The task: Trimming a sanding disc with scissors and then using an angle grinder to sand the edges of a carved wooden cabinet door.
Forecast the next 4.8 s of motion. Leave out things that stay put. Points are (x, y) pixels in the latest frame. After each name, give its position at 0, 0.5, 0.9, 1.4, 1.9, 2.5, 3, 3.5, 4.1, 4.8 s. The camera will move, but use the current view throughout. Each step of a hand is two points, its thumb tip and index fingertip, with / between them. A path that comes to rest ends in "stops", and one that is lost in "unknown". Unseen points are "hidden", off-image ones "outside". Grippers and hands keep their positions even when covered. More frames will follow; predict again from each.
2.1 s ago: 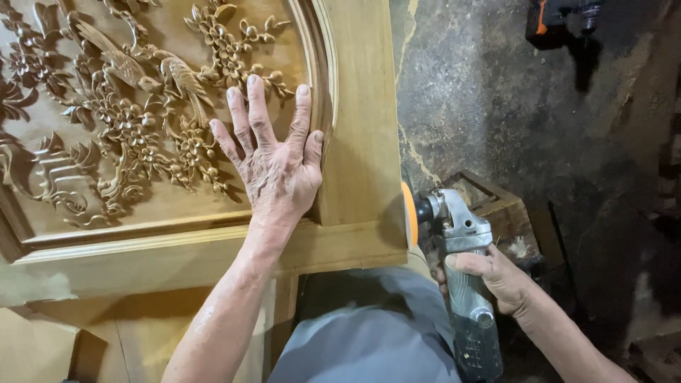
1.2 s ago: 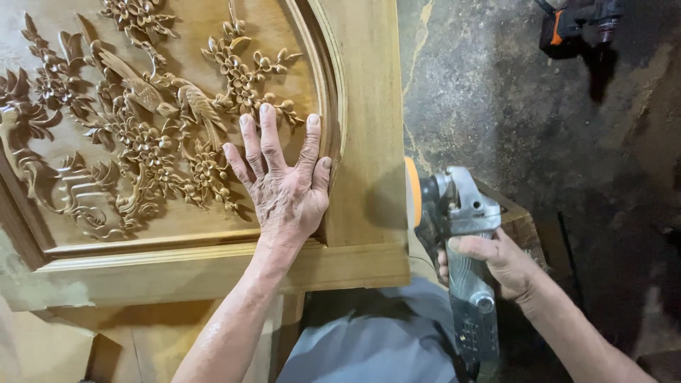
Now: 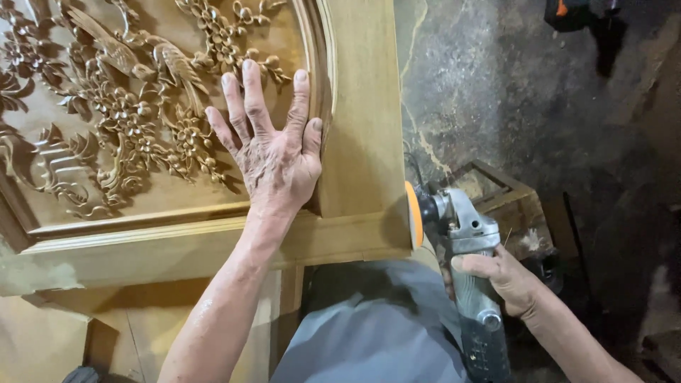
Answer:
angle grinder with orange sanding pad: (471, 267) (470, 271) (479, 290) (465, 294) (465, 294) (468, 292) (470, 286) (472, 274) (472, 252) (478, 178)
right hand: (452, 264)/(443, 262) (451, 270)/(443, 268) (462, 288)/(452, 284) (446, 292)/(437, 286) (448, 292)/(441, 282) (448, 289)/(440, 283) (451, 286)/(444, 284) (452, 271)/(446, 270) (452, 252)/(447, 249) (456, 177)/(440, 179)

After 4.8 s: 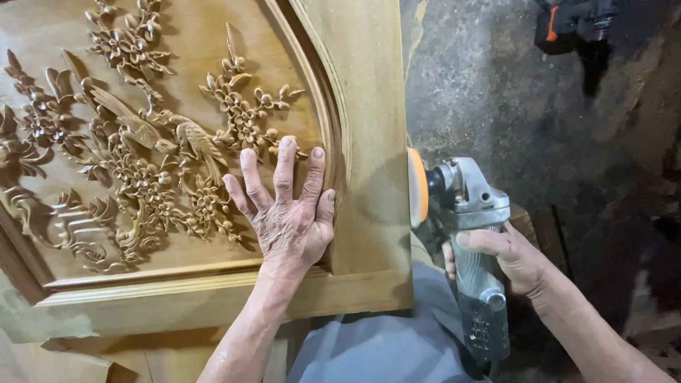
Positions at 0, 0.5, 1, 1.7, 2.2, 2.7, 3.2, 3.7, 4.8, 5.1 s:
angle grinder with orange sanding pad: (477, 243) (470, 284) (465, 324) (456, 327) (460, 329) (456, 327) (458, 332) (459, 330) (460, 320) (460, 316)
left hand: (328, 186)/(321, 150) (328, 182)/(319, 147) (326, 177)/(312, 140) (315, 174)/(310, 140) (317, 174)/(309, 138) (320, 175)/(311, 140) (320, 177)/(312, 142) stops
right hand: (457, 242)/(442, 238) (451, 282)/(439, 279) (449, 323)/(440, 307) (438, 327)/(437, 331) (440, 327)/(438, 324) (441, 327)/(435, 319) (443, 334)/(438, 329) (443, 330)/(437, 319) (444, 319)/(438, 315) (444, 317)/(438, 310)

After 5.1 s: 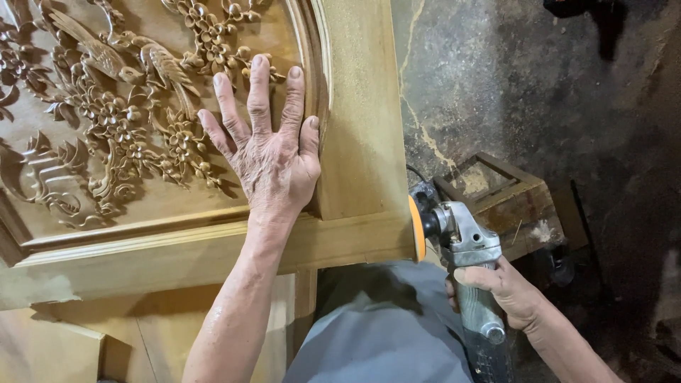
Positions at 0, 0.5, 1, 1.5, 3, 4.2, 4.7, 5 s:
angle grinder with orange sanding pad: (473, 277) (477, 269) (476, 257) (479, 240) (473, 253) (475, 260) (470, 287) (465, 284)
left hand: (316, 115)/(299, 71) (316, 116)/(300, 72) (315, 116)/(300, 74) (315, 118)/(302, 76) (313, 113)/(299, 72) (314, 110)/(297, 66) (303, 108)/(288, 62) (299, 108)/(290, 62)
right hand: (456, 277)/(449, 272) (458, 269)/(449, 261) (457, 258)/(449, 250) (460, 240)/(448, 234) (455, 253)/(447, 246) (457, 262)/(446, 255) (453, 288)/(448, 283) (446, 285)/(443, 285)

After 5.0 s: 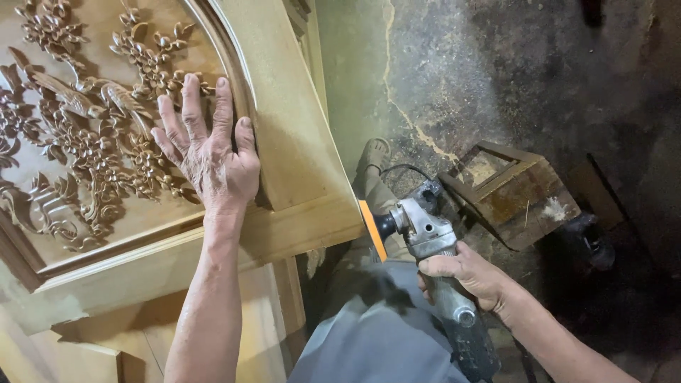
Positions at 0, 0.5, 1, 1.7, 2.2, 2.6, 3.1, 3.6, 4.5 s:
angle grinder with orange sanding pad: (441, 266) (442, 262) (442, 258) (446, 261) (443, 249) (440, 234) (429, 191) (401, 109) (407, 126)
right hand: (421, 270)/(421, 271) (421, 266)/(422, 264) (421, 264)/(419, 264) (425, 264)/(423, 263) (422, 252)/(420, 247) (420, 237)/(418, 237) (410, 194)/(404, 197) (379, 114)/(381, 110) (384, 132)/(387, 124)

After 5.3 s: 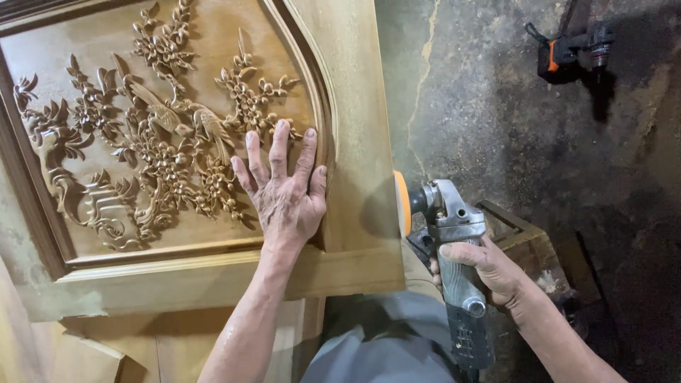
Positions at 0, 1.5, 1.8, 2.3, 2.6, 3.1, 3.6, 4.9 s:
angle grinder with orange sanding pad: (459, 253) (453, 316) (455, 316) (458, 312) (454, 310) (455, 294) (455, 254) (457, 311)
left hand: (322, 167)/(315, 133) (313, 157)/(306, 124) (315, 158)/(307, 125) (317, 160)/(307, 126) stops
right hand: (435, 252)/(435, 244) (434, 316)/(429, 307) (437, 317)/(433, 312) (438, 317)/(434, 320) (436, 311)/(435, 311) (437, 295)/(434, 295) (437, 255)/(432, 248) (439, 310)/(436, 306)

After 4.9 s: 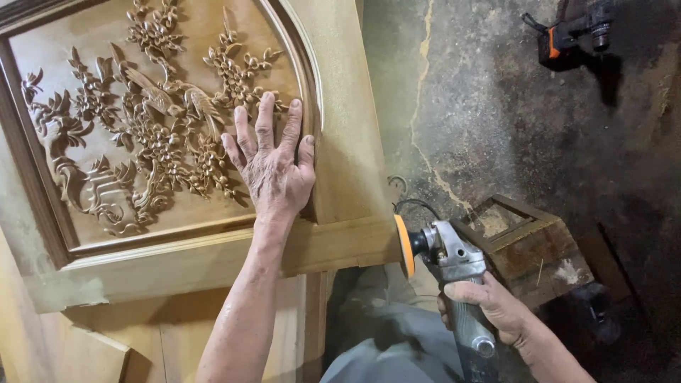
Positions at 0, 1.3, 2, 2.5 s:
angle grinder with orange sanding pad: (465, 290) (432, 127) (443, 135) (449, 140)
right hand: (445, 290)/(443, 288) (410, 126)/(409, 128) (423, 136)/(419, 141) (429, 141)/(424, 142)

